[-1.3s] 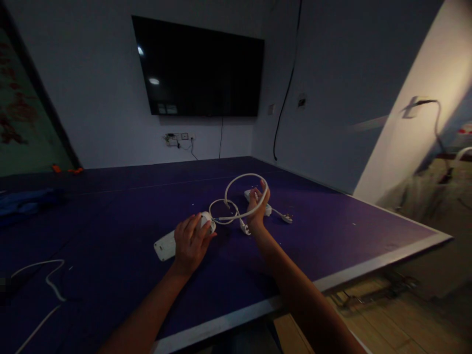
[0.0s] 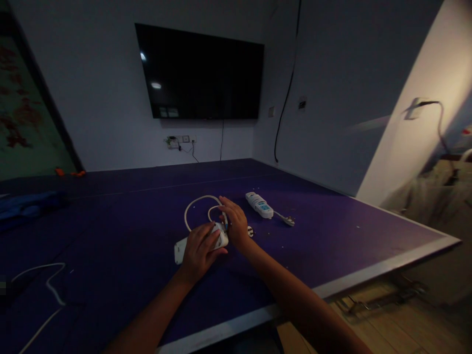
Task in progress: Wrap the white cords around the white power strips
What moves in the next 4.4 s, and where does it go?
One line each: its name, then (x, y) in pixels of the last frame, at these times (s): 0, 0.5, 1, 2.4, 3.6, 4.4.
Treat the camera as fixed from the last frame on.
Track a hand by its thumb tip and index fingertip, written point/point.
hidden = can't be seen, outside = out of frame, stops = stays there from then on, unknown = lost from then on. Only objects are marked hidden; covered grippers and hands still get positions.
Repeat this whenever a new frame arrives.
white power strip with white cord: (201, 243) (220, 231) (209, 229) (190, 211) (194, 214) (210, 241)
left hand: (223, 250)/(220, 232) (219, 252)/(215, 227) (210, 242)/(214, 235) (199, 224)/(187, 222) (196, 231)/(186, 225) (208, 262)/(212, 249)
right hand: (222, 216)/(214, 209) (236, 205)/(231, 197) (229, 205)/(227, 204) (206, 226)/(203, 220) (226, 210)/(220, 207) (212, 217)/(211, 220)

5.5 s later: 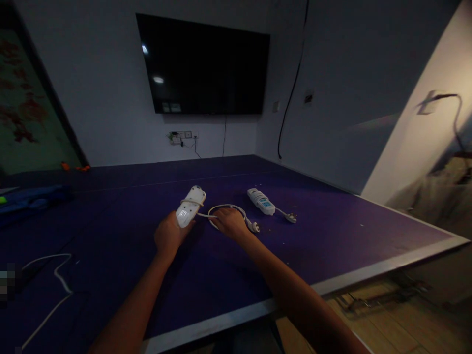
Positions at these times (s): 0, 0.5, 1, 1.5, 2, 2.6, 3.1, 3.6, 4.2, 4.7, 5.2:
white power strip with white cord: (190, 208) (199, 213) (210, 236) (227, 241) (195, 213) (178, 205) (176, 204) (192, 209) (219, 243) (223, 238) (211, 214)
left hand: (191, 221)/(179, 219) (190, 230)/(185, 214) (196, 249)/(200, 229) (215, 257)/(218, 239) (203, 223)/(199, 218) (186, 216)/(174, 218) (181, 215)/(167, 213) (186, 223)/(178, 211) (206, 258)/(210, 246) (209, 255)/(210, 240) (211, 233)/(204, 219)
right hand: (211, 219)/(214, 218) (212, 222)/(216, 219) (215, 240)/(216, 222) (222, 222)/(225, 224) (209, 214)/(208, 222) (215, 222)/(217, 225) (218, 214)/(219, 215) (215, 216)/(218, 214) (219, 220)/(218, 216) (219, 220)/(219, 223) unknown

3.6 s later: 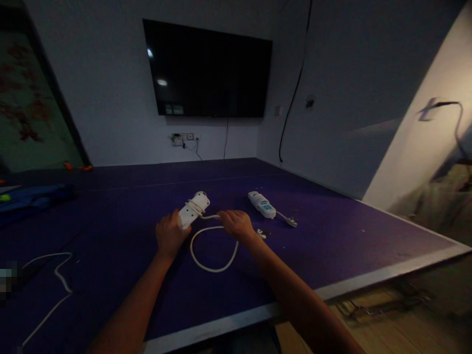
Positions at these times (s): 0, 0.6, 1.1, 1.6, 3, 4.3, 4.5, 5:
white power strip with white cord: (192, 210) (219, 246) (223, 240) (211, 216) (197, 214) (171, 210) (166, 211) (201, 229)
left hand: (186, 224)/(178, 212) (206, 261)/(210, 249) (209, 257)/(210, 243) (212, 236)/(205, 221) (192, 228)/(184, 222) (181, 216)/(158, 223) (176, 216)/(156, 225) (202, 240)/(191, 229)

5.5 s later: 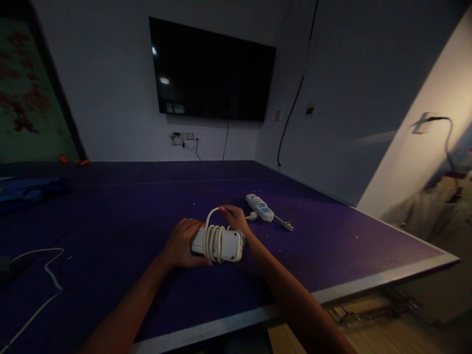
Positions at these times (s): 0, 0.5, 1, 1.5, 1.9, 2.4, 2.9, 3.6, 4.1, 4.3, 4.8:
white power strip with white cord: (217, 244) (197, 214) (184, 208) (167, 209) (191, 214) (209, 231) (217, 246) (221, 246) (172, 208) (171, 207) (191, 208)
left hand: (213, 268)/(208, 232) (201, 230)/(188, 214) (187, 215)/(184, 216) (177, 213)/(161, 215) (192, 222)/(178, 209) (211, 246)/(201, 216) (213, 271)/(208, 213) (217, 273)/(206, 214) (169, 214)/(176, 211) (170, 209)/(172, 210) (195, 216)/(180, 209)
right hand: (221, 208)/(217, 211) (208, 218)/(207, 225) (200, 231)/(198, 234) (191, 242)/(187, 240) (201, 232)/(199, 228) (211, 223)/(211, 220) (214, 219)/(212, 221) (212, 218)/(213, 224) (207, 221)/(206, 225) (203, 226)/(203, 226) (200, 231)/(203, 231)

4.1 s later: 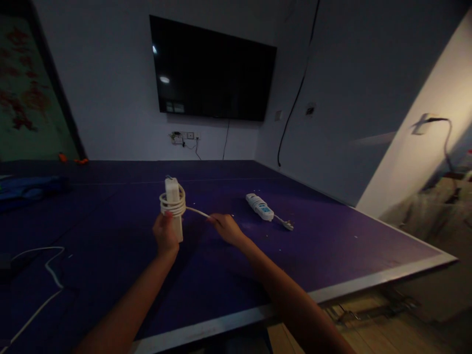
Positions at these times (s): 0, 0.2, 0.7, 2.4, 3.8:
white power strip with white cord: (173, 206) (173, 206) (192, 207) (210, 220) (227, 198)
left hand: (171, 212)/(177, 210) (171, 208)/(173, 209) (196, 215)/(181, 208) (203, 239)/(206, 212) (195, 220)/(198, 211)
right hand: (208, 220)/(207, 224) (204, 225)/(203, 225) (201, 230)/(204, 230) (208, 218)/(208, 224) (228, 207)/(235, 197)

